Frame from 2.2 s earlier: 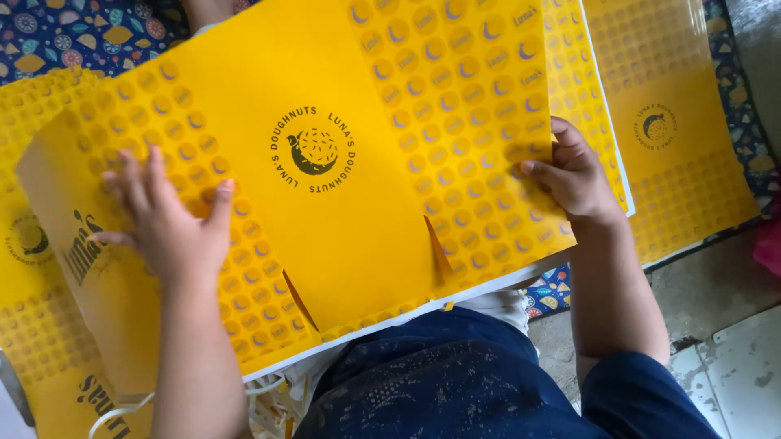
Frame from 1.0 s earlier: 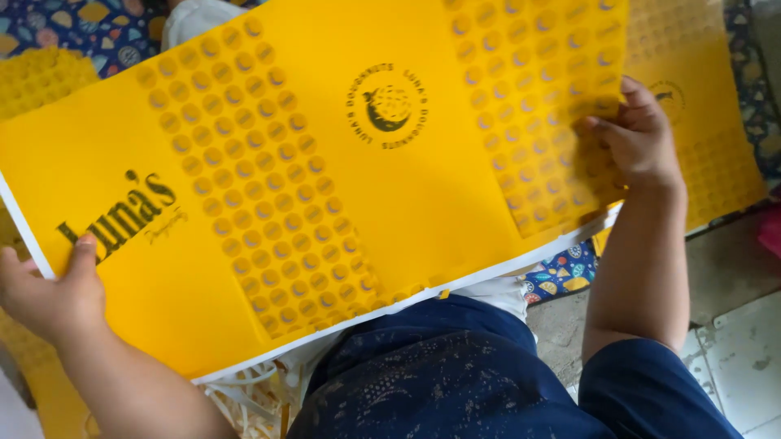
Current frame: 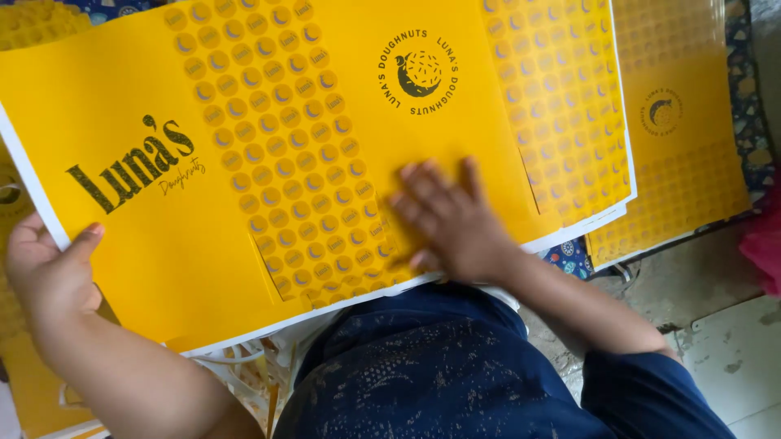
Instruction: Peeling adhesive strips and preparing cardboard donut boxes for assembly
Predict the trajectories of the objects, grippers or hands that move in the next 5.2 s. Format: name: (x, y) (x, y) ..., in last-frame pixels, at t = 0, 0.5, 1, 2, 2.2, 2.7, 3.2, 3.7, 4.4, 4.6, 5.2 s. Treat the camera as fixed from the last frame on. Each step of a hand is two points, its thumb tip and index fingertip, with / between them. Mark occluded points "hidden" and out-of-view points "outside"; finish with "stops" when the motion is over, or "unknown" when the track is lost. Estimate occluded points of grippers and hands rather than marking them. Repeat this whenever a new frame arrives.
yellow Luna's cardboard box blank: (348, 122) (356, 122) (376, 112) (358, 108) (363, 85) (374, 84) (381, 86) (354, 83) (341, 114) (337, 115) (475, 5)
left hand: (97, 222)/(61, 206) (113, 210)/(74, 194) (134, 200)/(98, 183) (76, 235)/(38, 214) (67, 247)/(27, 226) (78, 253)/(36, 232) (89, 243)/(47, 220) (47, 261)/outside (109, 284)/(78, 241) (101, 315)/(29, 242) (145, 96)/(117, 34)
right hand: (409, 261)/(397, 197) (425, 230)/(418, 172) (490, 148)/(486, 141) (580, 100)/(616, 76) (595, 86)/(615, 75) (619, 75)/(638, 68) (634, 73)/(641, 77) (609, 97)/(627, 68) (584, 106)/(592, 91) (596, 99)/(612, 84) (678, 125)/(700, 111)

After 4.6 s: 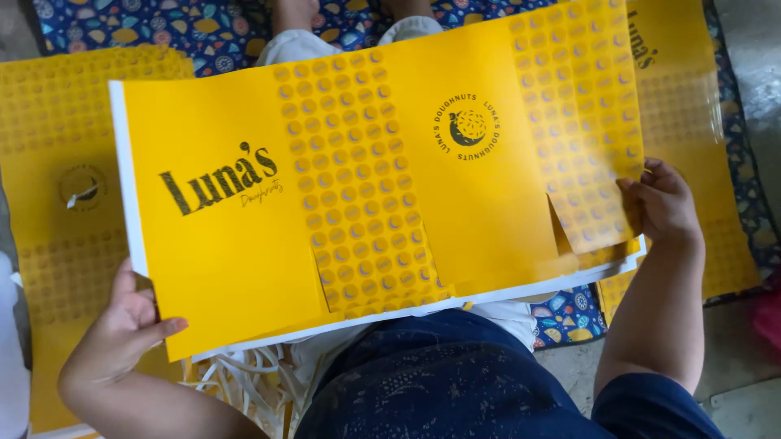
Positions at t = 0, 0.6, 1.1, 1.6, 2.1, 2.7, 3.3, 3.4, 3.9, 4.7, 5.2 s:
yellow Luna's cardboard box blank: (403, 171) (519, 99) (765, 133) (666, 156) (645, 168) (668, 161) (619, 154) stops
yellow Luna's cardboard box blank: hidden (347, 206) (347, 206) (347, 206) (347, 206) (347, 206) (423, 183) (422, 183) (416, 170) (412, 167) (404, 162)
long white and yellow paper strip: hidden hidden hidden hidden hidden hidden hidden hidden (169, 131) (163, 134) (156, 145)
left hand: (174, 318)/(136, 246) (257, 143)/(250, 99) (610, 1)/outside (573, 50)/(584, 27) (613, 39)/outside outside (192, 123)/(165, 109) (195, 125)/(162, 104) (187, 138)/(128, 106) (183, 124)/(146, 103) (143, 114)/(148, 114)
right hand: (620, 180)/(634, 169) (697, 210)/(717, 199) (710, 318)/(732, 330) (646, 306)/(675, 322) (654, 300)/(669, 311) (691, 296)/(697, 309) (520, 71)/(526, 51) (456, 68)/(459, 44) (250, 110)/(244, 71) (216, 112)/(206, 71) (203, 89)/(179, 64)

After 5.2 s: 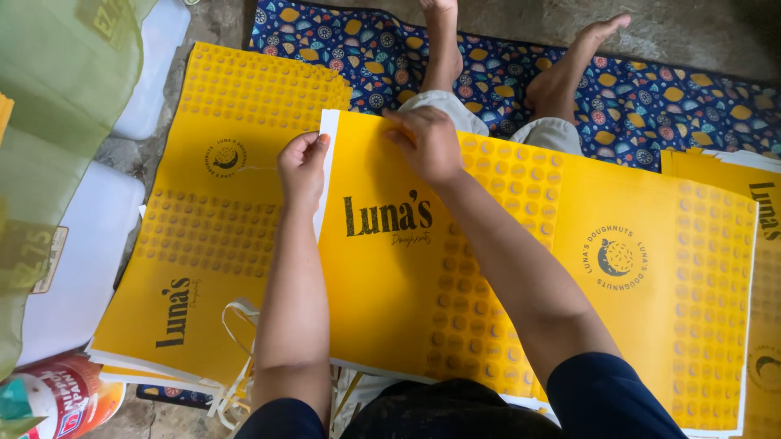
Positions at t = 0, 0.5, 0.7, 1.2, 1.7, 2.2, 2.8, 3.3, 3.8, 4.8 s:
yellow Luna's cardboard box blank: (553, 268) (549, 273) (549, 276) (546, 276) (546, 274) (547, 272) (549, 287) (544, 291) (558, 276) (538, 253)
long white and yellow paper strip: (323, 165) (315, 212) (307, 246) (294, 310) (292, 313) (287, 336) (290, 354) (284, 404) (405, 376) (508, 338)
left hand: (326, 136)/(329, 137) (311, 154)/(313, 153) (316, 209)/(310, 199) (304, 251)/(302, 238) (304, 253)/(301, 239) (305, 288)/(300, 263) (297, 372)/(295, 352) (281, 411)/(278, 393) (431, 385)/(441, 369) (490, 304)/(496, 277)
right hand: (390, 134)/(383, 110) (336, 196)/(345, 150) (336, 195)/(347, 152) (322, 204)/(330, 185) (321, 207)/(324, 197) (324, 265)/(314, 223) (347, 266)/(343, 232) (339, 331)/(330, 276) (526, 303)/(519, 265) (585, 323)/(552, 292)

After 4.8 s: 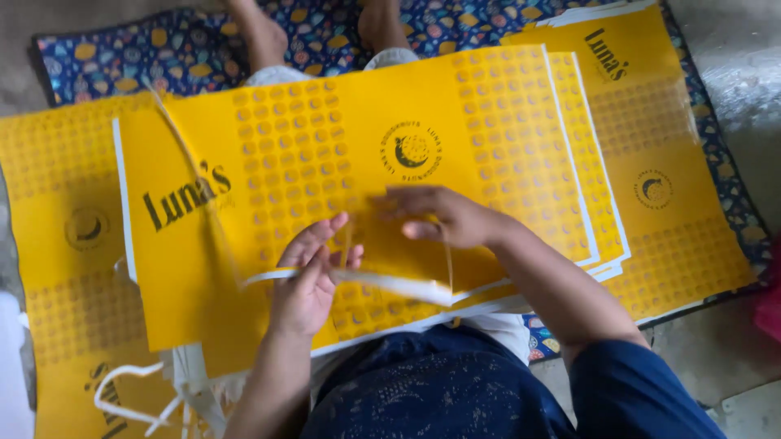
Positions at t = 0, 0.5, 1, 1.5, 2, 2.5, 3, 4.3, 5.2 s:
yellow Luna's cardboard box blank: (348, 189) (365, 182) (341, 175) (329, 180) (325, 178) (330, 177) (337, 175) (300, 218) (300, 218)
long white and yellow paper strip: (354, 278) (383, 275) (378, 317) (380, 337) (416, 335) (403, 342) (385, 339) (377, 296) (373, 253)
left hand: (325, 256)/(324, 228) (376, 246)/(372, 209) (369, 261)/(347, 217) (363, 276)/(340, 222) (360, 273)/(331, 224) (360, 271)/(332, 223) (360, 269)/(331, 222) (323, 246)/(312, 220) (393, 311)/(365, 232)
right hand: (409, 234)/(384, 219) (558, 190)/(571, 174) (558, 150)/(557, 158) (519, 68)/(519, 80) (536, 69)/(538, 84) (541, 160)/(544, 167) (550, 197)/(556, 211) (432, 304)/(428, 267) (390, 265)/(407, 246)

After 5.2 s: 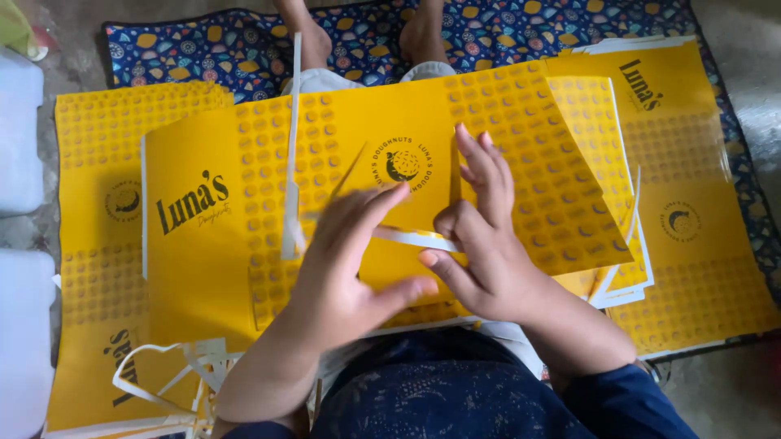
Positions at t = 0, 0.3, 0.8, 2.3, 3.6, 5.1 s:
long white and yellow paper strip: (412, 238) (388, 237) (373, 229) (316, 247) (343, 208) (415, 269)
left hand: (427, 295)/(409, 216) (325, 216)/(335, 213) (324, 185)/(361, 199) (83, 135)/(145, 123) (308, 168)/(313, 152) (416, 260)/(427, 252)
right hand: (428, 251)/(443, 237) (471, 272)/(476, 205) (395, 278)/(392, 250) (447, 247)/(425, 249) (478, 196)/(507, 181) (426, 252)/(418, 239)

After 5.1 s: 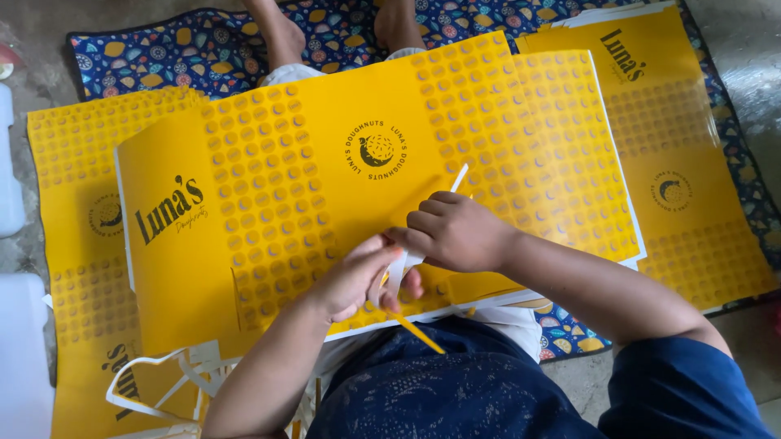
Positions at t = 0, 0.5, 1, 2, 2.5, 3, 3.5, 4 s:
long white and yellow paper strip: (400, 262) (396, 244) (353, 258) (214, 374) (163, 372) hidden hidden hidden
left hand: (401, 253)/(412, 243) (396, 265)/(384, 249) (345, 284)/(335, 283) (284, 423)/(235, 426) outside (193, 324)/(118, 323) (346, 250)/(318, 211) (357, 248)/(323, 209)
right hand: (408, 244)/(399, 231) (402, 232)/(414, 222) (359, 280)/(354, 241) (256, 410)/(227, 420) (234, 426)/(199, 427) (347, 270)/(323, 231) (412, 264)/(404, 222) (486, 110)/(495, 74)

